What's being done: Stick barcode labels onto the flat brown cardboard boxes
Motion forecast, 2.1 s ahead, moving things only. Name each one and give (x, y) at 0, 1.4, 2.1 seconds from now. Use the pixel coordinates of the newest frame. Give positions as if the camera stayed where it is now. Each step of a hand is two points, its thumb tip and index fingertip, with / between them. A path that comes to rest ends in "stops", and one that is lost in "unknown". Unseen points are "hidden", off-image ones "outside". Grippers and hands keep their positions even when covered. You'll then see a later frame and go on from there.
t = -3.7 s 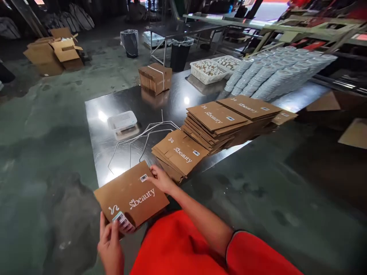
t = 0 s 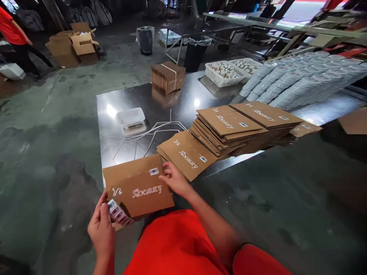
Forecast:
strip of barcode labels: (119, 214) (147, 206) (141, 204)
flat brown cardboard box: (138, 189) (191, 152) (190, 152)
left hand: (106, 203)/(105, 195) (142, 196)/(147, 202) (140, 200)/(140, 205)
right hand: (161, 176)/(163, 167) (179, 175)/(181, 165) (142, 198)/(143, 198)

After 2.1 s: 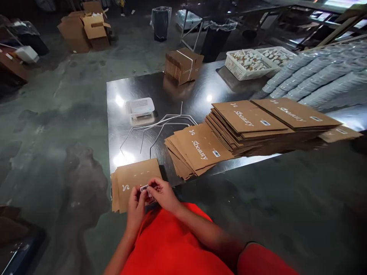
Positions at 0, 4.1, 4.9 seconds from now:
strip of barcode labels: (147, 192) (146, 193) (149, 201)
left hand: (145, 189)/(145, 194) (147, 190)/(144, 189) (144, 190)/(142, 203)
right hand: (147, 188)/(148, 188) (149, 188)/(146, 185) (152, 177)/(153, 179)

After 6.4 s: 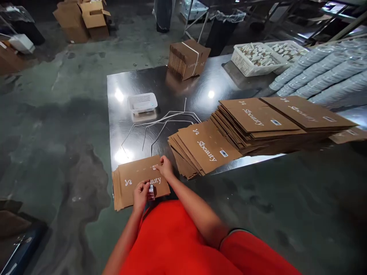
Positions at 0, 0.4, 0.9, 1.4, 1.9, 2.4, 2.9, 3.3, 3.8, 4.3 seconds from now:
strip of barcode labels: (151, 192) (133, 196) (132, 195) (153, 196) (153, 191) (150, 191) (149, 196) (148, 192) stops
flat brown cardboard box: (143, 180) (143, 180) (165, 159) (209, 146) stops
left hand: (149, 181)/(149, 190) (129, 186)/(130, 196) (121, 186)/(125, 190) (152, 186)/(152, 189) (153, 190)/(149, 187) (150, 192)/(153, 194) (148, 189)/(145, 202) (146, 184)/(147, 190) stops
right hand: (157, 166)/(160, 162) (160, 171)/(161, 168) (193, 160)/(196, 153) (216, 158)/(225, 151) (153, 191)/(152, 184) (151, 188)/(153, 182) (155, 175)/(156, 176) (156, 167)/(157, 169) (156, 166)/(156, 169) (154, 167)/(159, 165)

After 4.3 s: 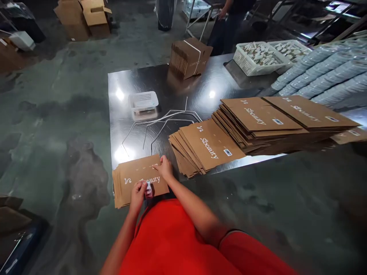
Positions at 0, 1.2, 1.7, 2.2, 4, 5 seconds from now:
strip of barcode labels: (149, 189) (141, 191) (145, 191) (149, 191) (146, 190) (146, 193)
flat brown cardboard box: (143, 178) (194, 143) (209, 144) stops
left hand: (147, 182)/(148, 187) (134, 183)/(136, 182) unknown
right hand: (155, 166)/(159, 164) (218, 154)/(219, 151) (229, 156)/(239, 151) (149, 189)/(148, 185) (157, 167)/(156, 169) (157, 168)/(159, 167)

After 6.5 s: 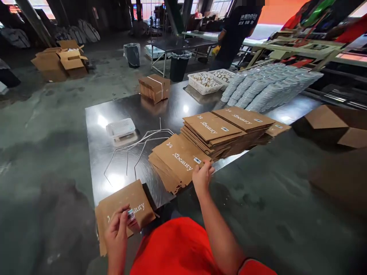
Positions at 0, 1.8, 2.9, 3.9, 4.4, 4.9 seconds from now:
strip of barcode labels: (132, 220) (132, 220) (134, 219) (114, 232) (130, 221) (134, 219)
flat brown cardboard box: (126, 211) (126, 211) (126, 211) (127, 210) (185, 158) (182, 156)
left hand: (126, 212)/(130, 210) (129, 211)/(132, 218) (130, 210)/(134, 213) (105, 220)/(108, 223) (123, 212)/(125, 209) (130, 214)/(134, 214)
right hand: (198, 166)/(202, 160) (140, 190)/(141, 192) (137, 193)/(143, 188) (140, 195)/(141, 192) (199, 165)/(208, 167) (157, 196)/(156, 185)

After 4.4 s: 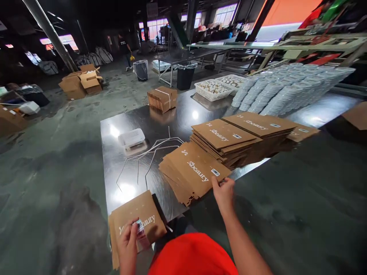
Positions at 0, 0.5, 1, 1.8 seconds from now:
left hand: (135, 223)/(137, 219) (142, 224)/(145, 225) (142, 230)/(142, 230) (137, 226)/(140, 233)
right hand: (212, 175)/(222, 177) (168, 206)/(167, 195) (144, 227)/(141, 223) (151, 201)/(151, 205)

